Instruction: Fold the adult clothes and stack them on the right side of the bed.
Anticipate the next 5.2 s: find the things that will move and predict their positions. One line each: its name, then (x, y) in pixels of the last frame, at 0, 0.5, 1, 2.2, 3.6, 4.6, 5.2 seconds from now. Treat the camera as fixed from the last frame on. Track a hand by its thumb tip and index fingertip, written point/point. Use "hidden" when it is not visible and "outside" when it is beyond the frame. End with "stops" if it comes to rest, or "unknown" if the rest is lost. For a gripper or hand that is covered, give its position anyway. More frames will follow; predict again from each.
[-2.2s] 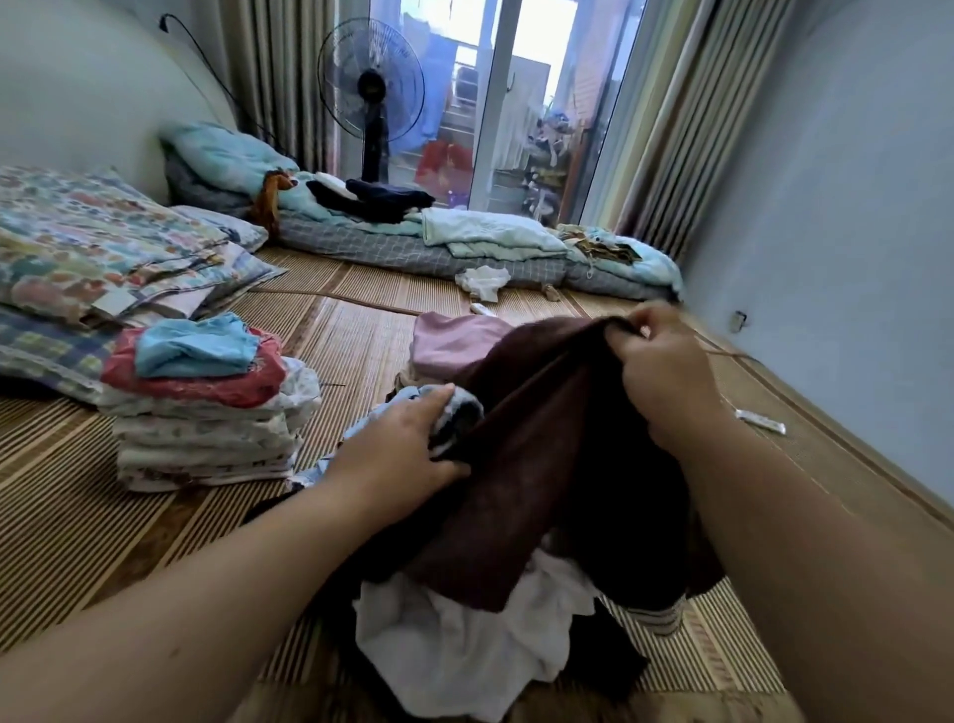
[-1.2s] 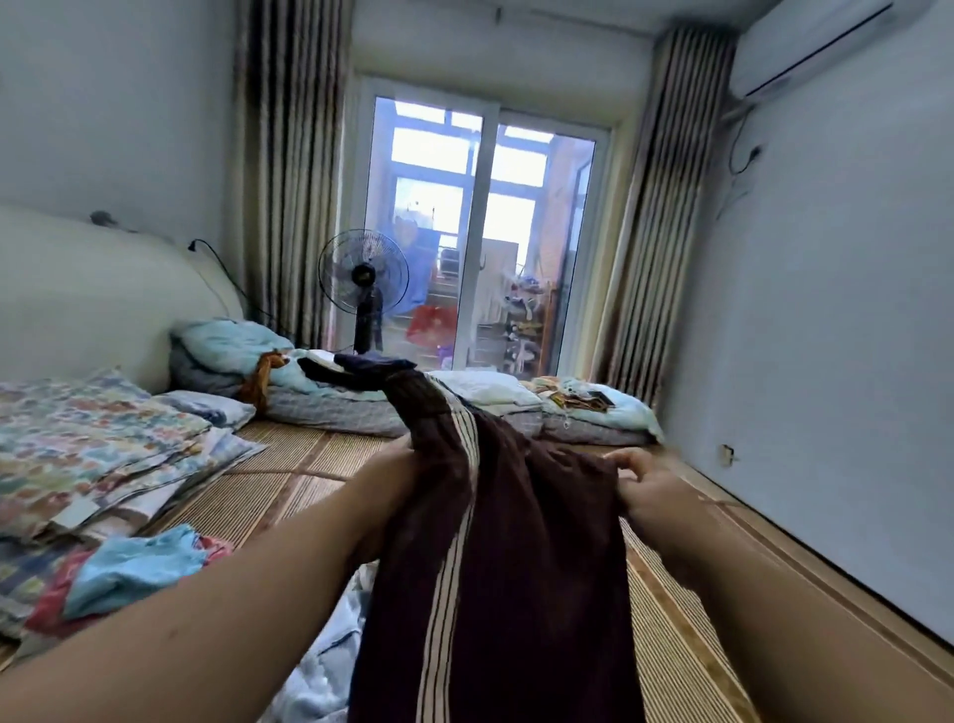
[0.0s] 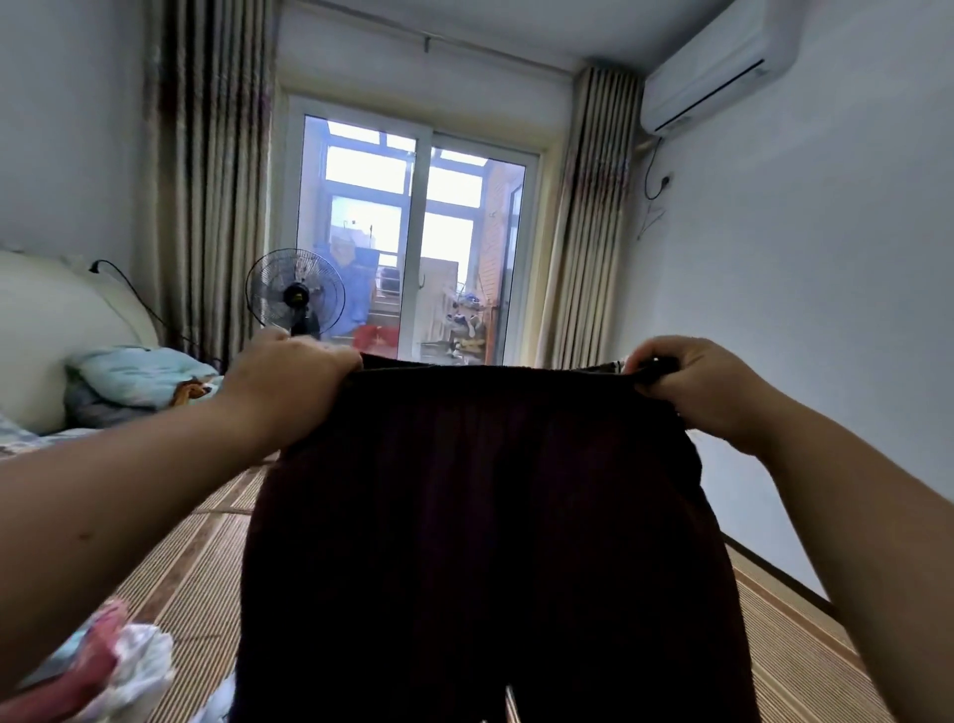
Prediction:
dark maroon shorts with white side stripes: (484, 537) (442, 510) (423, 536) (564, 561) outside outside outside
left hand: (354, 367)/(360, 365) (317, 349)/(304, 359) (450, 320)/(442, 327) (542, 436)/(530, 442) outside outside outside/(455, 695)
right hand: (633, 387)/(614, 382) (606, 380)/(619, 377) (499, 325)/(515, 325) (632, 421)/(629, 413) outside outside outside/(482, 688)

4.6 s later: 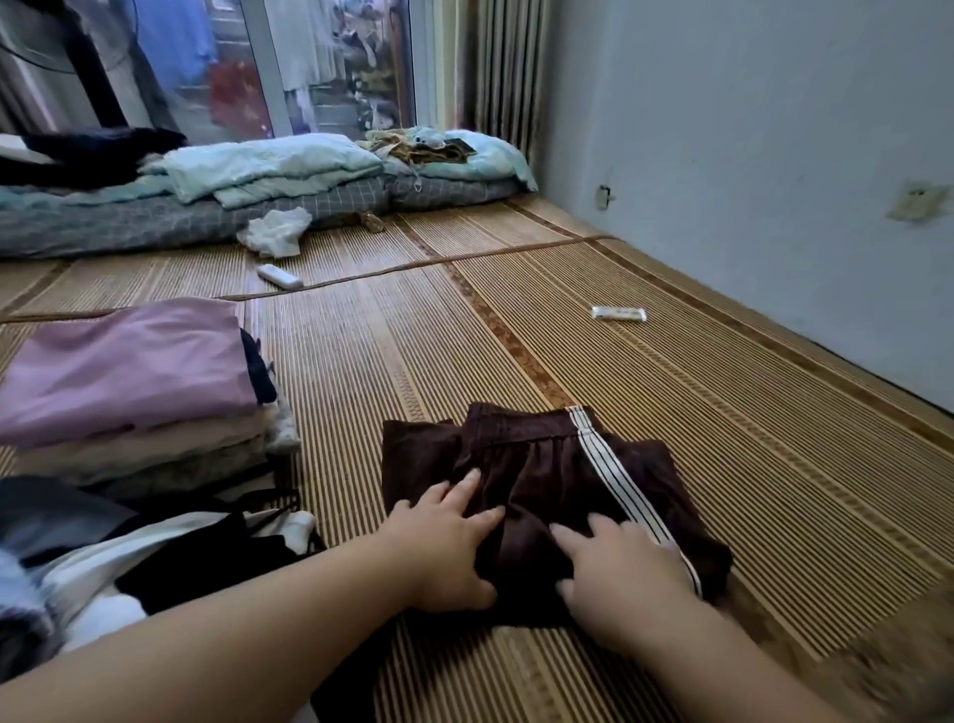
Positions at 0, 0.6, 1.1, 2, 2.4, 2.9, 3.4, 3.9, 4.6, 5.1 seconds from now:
dark maroon shorts with white side stripes: (537, 492) outside stops
white tank top with black lettering: (97, 619) (97, 619) outside hidden hidden (195, 468) outside (182, 710) (163, 721) (165, 580)
left hand: (495, 589)/(504, 494) (235, 614)/(273, 509) outside/(42, 586) unknown
right hand: (555, 573)/(548, 516) (280, 616)/(299, 500) (166, 555)/(118, 572) unknown

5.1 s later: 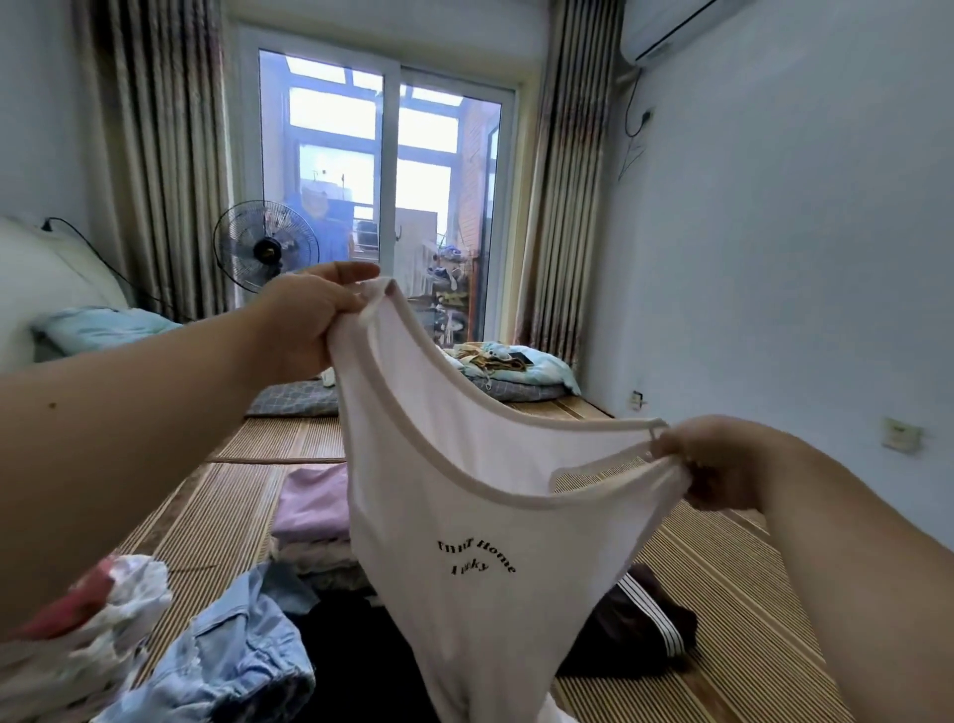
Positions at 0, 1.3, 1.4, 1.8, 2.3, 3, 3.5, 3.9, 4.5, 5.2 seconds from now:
white tank top with black lettering: (484, 559) (623, 538) (626, 554) (611, 604) (609, 636) (604, 659) (611, 635) (666, 588) outside outside
left hand: (370, 304)/(384, 275) (518, 293)/(511, 297) (534, 323)/(528, 326) (557, 435)/(558, 437) (529, 667)/(533, 661) (530, 551)/(513, 564) (515, 538)/(516, 536) (553, 517)/(531, 506) (540, 638)/(535, 639) (534, 667)/(538, 622)
right hand: (644, 447)/(649, 457) (762, 306)/(753, 305) (738, 342)/(734, 342) (703, 451)/(703, 453) (742, 721)/outside (660, 567)/(700, 563) (721, 586)/(717, 588) (837, 517)/(820, 518) (729, 577)/(716, 569) outside

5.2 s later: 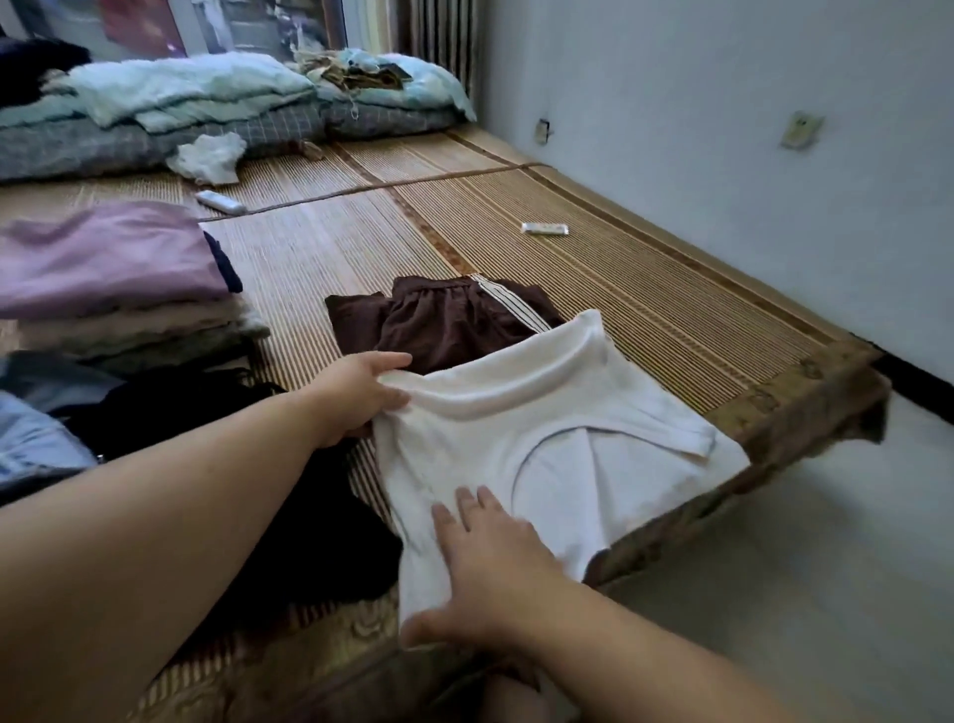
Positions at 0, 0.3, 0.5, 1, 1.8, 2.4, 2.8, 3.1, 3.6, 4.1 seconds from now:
white tank top with black lettering: (544, 447) (539, 451) (543, 446) (601, 416) (602, 440) (641, 416) (654, 451) (642, 464) (596, 364) (453, 321)
left hand: (409, 400)/(412, 357) (398, 399)/(414, 370) (397, 395)/(411, 368) (505, 294)/(510, 287) (577, 364)/(544, 346) (578, 315)/(577, 307) (650, 509)/(660, 483) (603, 442)/(552, 447) (524, 318)/(512, 307) (426, 332)/(400, 285)
right hand: (397, 620)/(434, 498) (458, 596)/(418, 520) (459, 594)/(421, 534) (665, 390)/(611, 385) (611, 354)/(635, 297) (645, 311)/(652, 289) (726, 463)/(714, 461) (664, 429)/(704, 443) (642, 340)/(640, 330) (482, 302)/(493, 277)

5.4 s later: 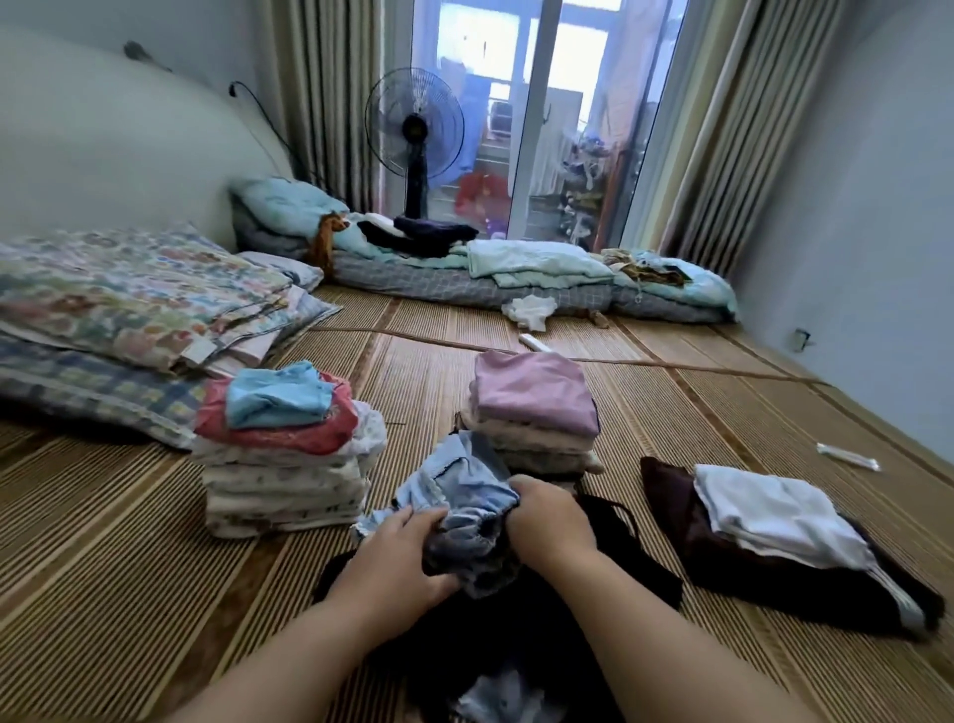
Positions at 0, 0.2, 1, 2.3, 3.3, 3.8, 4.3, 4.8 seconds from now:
light blue jeans with lace trim: (455, 507) (479, 425) (505, 225) (585, 245) outside outside outside outside
left hand: (463, 575)/(446, 502) (487, 453)/(455, 392) outside (554, 126)/(555, 127) outside outside outside outside
right hand: (510, 504)/(504, 501) (503, 374)/(498, 386) outside (677, 115)/(662, 109) outside outside outside outside

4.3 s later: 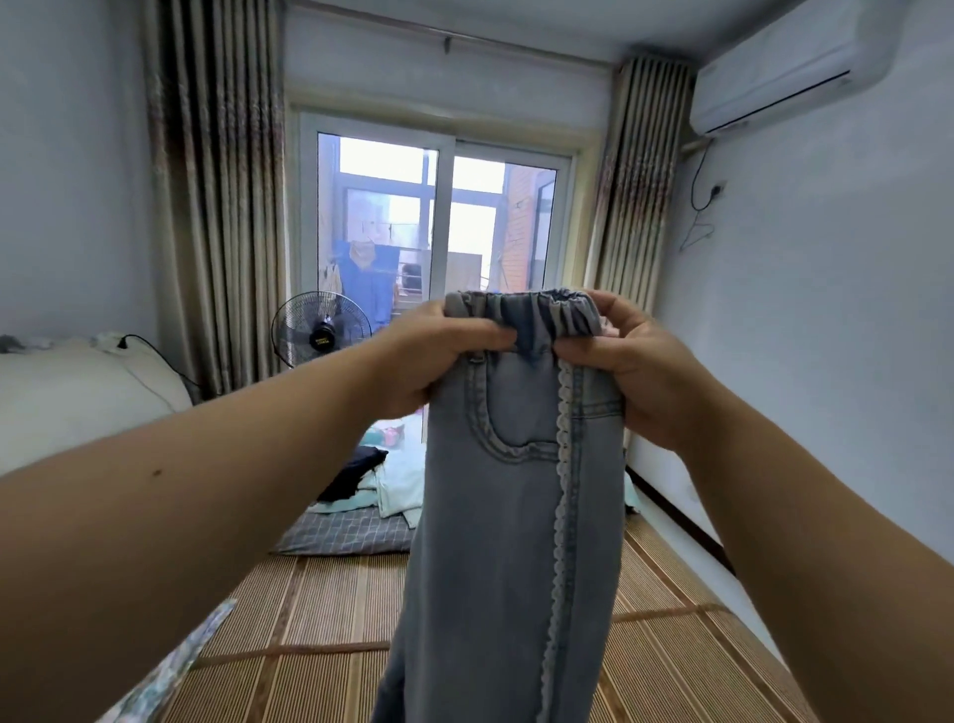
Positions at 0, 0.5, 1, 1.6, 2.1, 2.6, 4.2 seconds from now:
light blue jeans with lace trim: (514, 514) (579, 548) (627, 599) outside outside outside outside
left hand: (511, 345)/(529, 339) (585, 388)/(582, 364) (579, 399)/(575, 386) (629, 668)/(621, 661) outside outside outside
right hand: (553, 351)/(547, 310) (595, 440)/(600, 392) (681, 610)/(673, 611) (836, 700)/outside outside outside outside

